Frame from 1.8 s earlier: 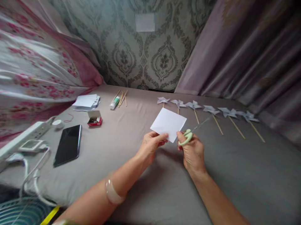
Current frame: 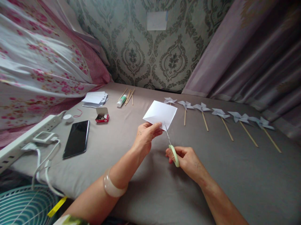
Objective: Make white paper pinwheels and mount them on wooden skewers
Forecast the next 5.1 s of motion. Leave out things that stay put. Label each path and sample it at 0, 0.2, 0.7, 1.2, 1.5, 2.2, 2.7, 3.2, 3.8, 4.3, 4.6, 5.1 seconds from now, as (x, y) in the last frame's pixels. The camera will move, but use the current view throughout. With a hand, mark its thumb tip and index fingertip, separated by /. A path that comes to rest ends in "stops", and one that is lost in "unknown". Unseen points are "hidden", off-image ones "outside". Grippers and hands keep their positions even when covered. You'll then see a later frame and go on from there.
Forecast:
square white paper sheet: (160, 114) (160, 114) (162, 114) (165, 116) (165, 115) (158, 119) (173, 130) (180, 124) (158, 108) (162, 112) stops
scissors with pale green handles: (171, 147) (171, 147) (172, 148) (173, 147) (173, 147) (182, 138) (196, 135) (201, 138) (172, 147) stops
left hand: (164, 123)/(160, 123) (164, 123)/(160, 123) (165, 123)/(161, 124) (168, 125)/(165, 126) (167, 125)/(165, 125) (157, 122)/(155, 120) (166, 133)/(165, 131) (184, 140)/(180, 141) (163, 121)/(158, 124) (166, 123)/(162, 126) stops
right hand: (164, 150)/(169, 162) (164, 149)/(171, 162) (164, 151)/(171, 162) (165, 150)/(172, 162) (164, 150)/(172, 161) (173, 141)/(174, 148) (185, 137)/(187, 140) (187, 135)/(189, 141) (165, 149)/(166, 156) (164, 152)/(168, 159) stops

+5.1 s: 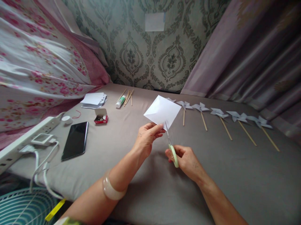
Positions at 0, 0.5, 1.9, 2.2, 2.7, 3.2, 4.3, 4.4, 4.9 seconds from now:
square white paper sheet: (163, 111) (163, 111) (169, 115) (169, 116) (165, 113) (171, 132) (158, 109) (157, 108) (164, 115)
scissors with pale green handles: (171, 146) (172, 147) (174, 146) (174, 146) (170, 149) (197, 134) (179, 144) (173, 148) (170, 150)
left hand: (166, 125)/(162, 127) (166, 125)/(163, 128) (170, 129)/(168, 131) (167, 125)/(165, 126) (164, 123)/(161, 124) (163, 131)/(161, 132) (161, 119)/(153, 124) (160, 119)/(152, 124) (166, 124)/(160, 127)
right hand: (163, 150)/(168, 159) (164, 152)/(171, 160) (166, 148)/(173, 159) (166, 149)/(172, 160) (162, 153)/(164, 158) (187, 134)/(186, 143) (170, 145)/(170, 152) (165, 150)/(166, 156) (161, 155)/(167, 160)

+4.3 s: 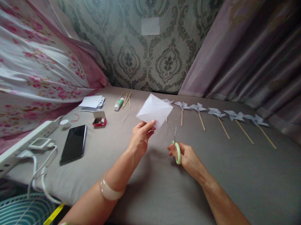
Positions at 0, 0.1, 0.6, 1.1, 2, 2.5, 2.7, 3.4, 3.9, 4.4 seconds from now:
square white paper sheet: (155, 111) (154, 109) (160, 116) (160, 116) (160, 115) (162, 116) (164, 118) (163, 118) (158, 118) (143, 113)
scissors with pale green handles: (176, 144) (171, 149) (168, 151) (168, 150) (170, 150) (170, 150) (171, 148) (170, 149) (166, 151) (185, 157)
left hand: (158, 121)/(151, 125) (157, 120)/(149, 125) (163, 125)/(158, 128) (164, 125)/(159, 127) (163, 125)/(159, 126) (165, 126)/(161, 129) (168, 128)/(163, 130) (163, 124)/(158, 125) (159, 122)/(155, 122) (143, 117)/(139, 118)
right hand: (168, 146)/(168, 153) (163, 151)/(165, 157) (159, 155)/(166, 161) (161, 154)/(168, 162) (161, 151)/(170, 161) (162, 151)/(170, 161) (163, 150)/(170, 161) (163, 151)/(172, 161) (160, 159)/(166, 165) (189, 159)/(190, 161)

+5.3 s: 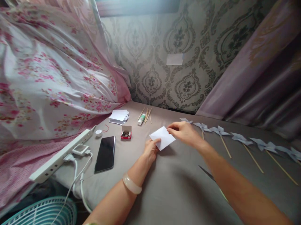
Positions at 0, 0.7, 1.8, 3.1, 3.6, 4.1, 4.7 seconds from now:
square white paper sheet: (162, 137) (164, 131) (182, 138) (179, 141) (177, 141) stops
white and green glue stick: (142, 119) (142, 117) (208, 125) (188, 135) (186, 135) stops
left hand: (162, 139)/(160, 137) (162, 138)/(161, 138) (181, 140)/(179, 137) (178, 139)/(178, 140) stops
right hand: (168, 129)/(165, 131) (133, 125)/(133, 122) (221, 120)/(220, 125) (188, 137)/(187, 132) (190, 139)/(184, 128) (188, 137)/(186, 128) (188, 136)/(185, 128)

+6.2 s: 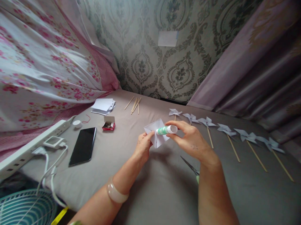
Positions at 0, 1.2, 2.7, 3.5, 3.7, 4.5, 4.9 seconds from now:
square white paper sheet: (158, 133) (158, 133) (159, 133) (159, 133) (158, 133) (152, 129) (148, 132)
white and green glue stick: (166, 130) (168, 128) (167, 127) (166, 127) (167, 127) (176, 108) (138, 105)
left hand: (157, 131)/(156, 133) (159, 131)/(157, 132) (158, 132)/(158, 132) (157, 131)/(157, 132) (157, 131)/(157, 132) (149, 128)/(149, 126) (148, 130)/(148, 127)
right hand: (169, 133)/(165, 124) (166, 129)/(171, 126) (165, 128)/(168, 122) (165, 129)/(168, 122) (163, 127)/(174, 126) (180, 115)/(175, 116) (131, 111)/(133, 113)

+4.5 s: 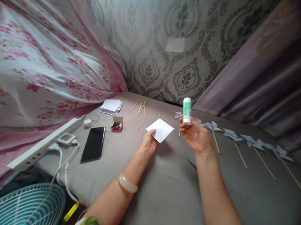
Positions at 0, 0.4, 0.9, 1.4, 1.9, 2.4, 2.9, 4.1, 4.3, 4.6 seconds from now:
square white paper sheet: (160, 130) (154, 133) (160, 130) (159, 130) (176, 140) (190, 153) (192, 154) (195, 155) (195, 155) (198, 156)
white and green glue stick: (187, 111) (148, 106) (128, 112) (126, 113) (130, 113) stops
left hand: (157, 129)/(156, 127) (155, 131)/(155, 129) (149, 128)/(153, 130) (155, 128)/(156, 131) (172, 139)/(172, 138) (185, 152)/(185, 149) (190, 155)/(188, 151) (194, 156)/(191, 153) (195, 157)/(193, 153) (197, 158)/(196, 155)
right hand: (190, 118)/(184, 118) (140, 112)/(142, 114) (126, 120)/(127, 118) (128, 119)/(130, 116) (207, 149)/(206, 148) (199, 171)/(196, 166) (199, 173)/(194, 169) (200, 169)/(200, 171) (202, 169)/(201, 169) (204, 167)/(204, 168)

